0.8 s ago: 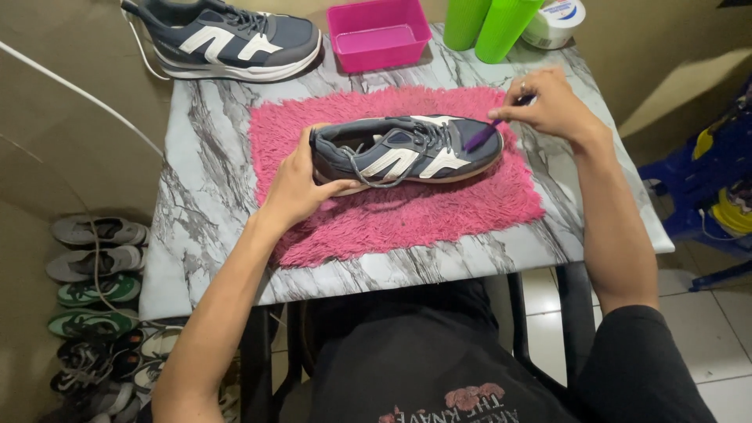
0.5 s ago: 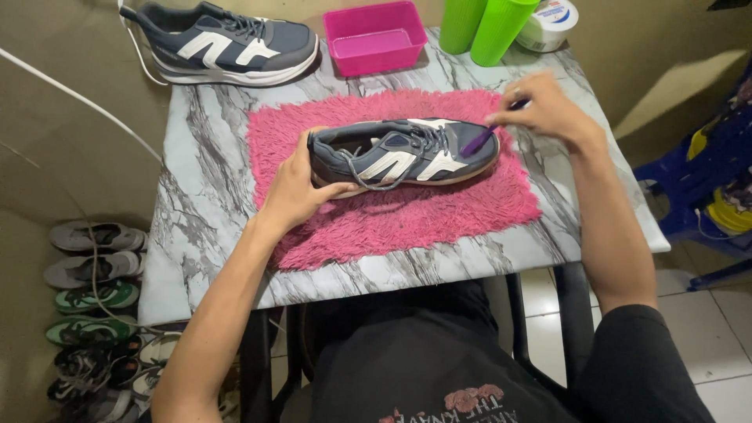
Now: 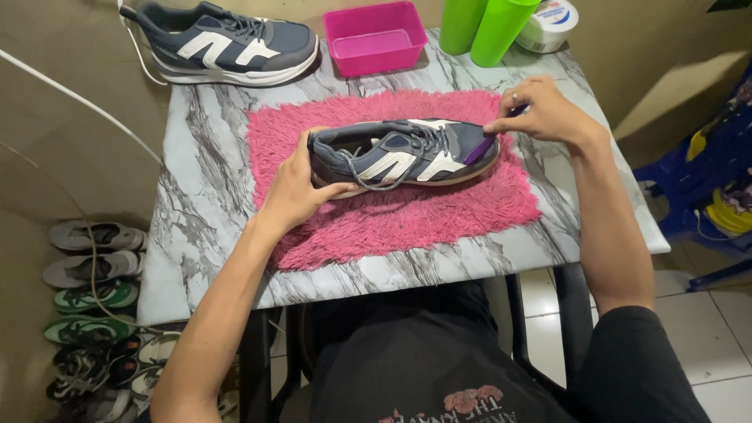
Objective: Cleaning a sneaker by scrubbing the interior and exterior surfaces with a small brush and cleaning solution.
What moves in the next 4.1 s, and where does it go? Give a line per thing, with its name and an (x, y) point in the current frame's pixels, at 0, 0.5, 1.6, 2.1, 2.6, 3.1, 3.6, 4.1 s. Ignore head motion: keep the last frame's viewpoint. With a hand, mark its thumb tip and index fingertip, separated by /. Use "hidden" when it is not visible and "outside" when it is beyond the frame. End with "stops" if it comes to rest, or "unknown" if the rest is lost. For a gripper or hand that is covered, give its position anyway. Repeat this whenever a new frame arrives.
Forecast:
navy and white sneaker: (405, 154) (404, 154) (404, 155) (404, 153) (404, 154) (405, 154) (411, 139) (392, 150)
purple toothbrush: (493, 136) (491, 132) (503, 122) (500, 121) (530, 54) (506, 121) (525, 125) (446, 221)
left hand: (356, 187)/(327, 132) (357, 187)/(328, 134) (356, 188)/(328, 132) (356, 186)/(326, 133) (358, 188)/(328, 133) (356, 188)/(329, 131) (354, 140)/(342, 97) (356, 41)/(369, 76)
right hand: (490, 131)/(509, 129) (485, 130)/(505, 126) (492, 119)/(509, 114) (490, 119)/(499, 116) (505, 102)/(512, 83) (470, 183)/(498, 137) (469, 189)/(506, 142) (413, 242)/(453, 216)

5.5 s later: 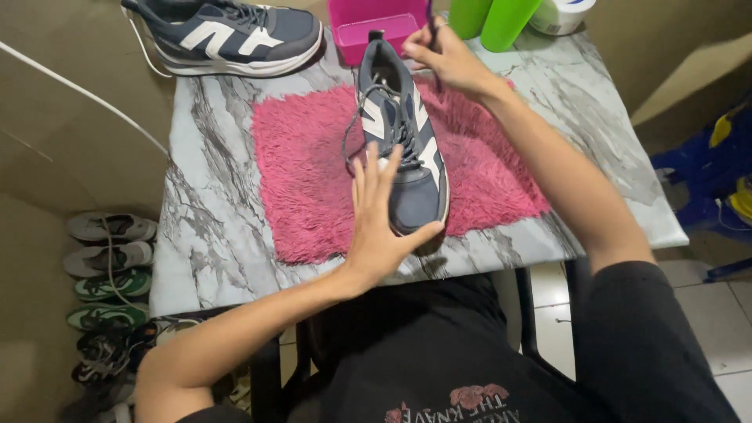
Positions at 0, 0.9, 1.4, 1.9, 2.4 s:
navy and white sneaker: (401, 135) (400, 133) (419, 111) (423, 120) (417, 126)
purple toothbrush: (434, 45) (411, 20) (523, 45) (557, 69) (547, 78)
left hand: (442, 225)/(395, 151) (435, 231)/(436, 199) (353, 185)/(364, 155) (323, 167)/(338, 139) (320, 167)/(338, 137)
right hand: (406, 46)/(417, 45) (387, 41)/(408, 43) (496, 17)/(513, 26) (517, 75)/(542, 81) (498, 91)/(521, 102)

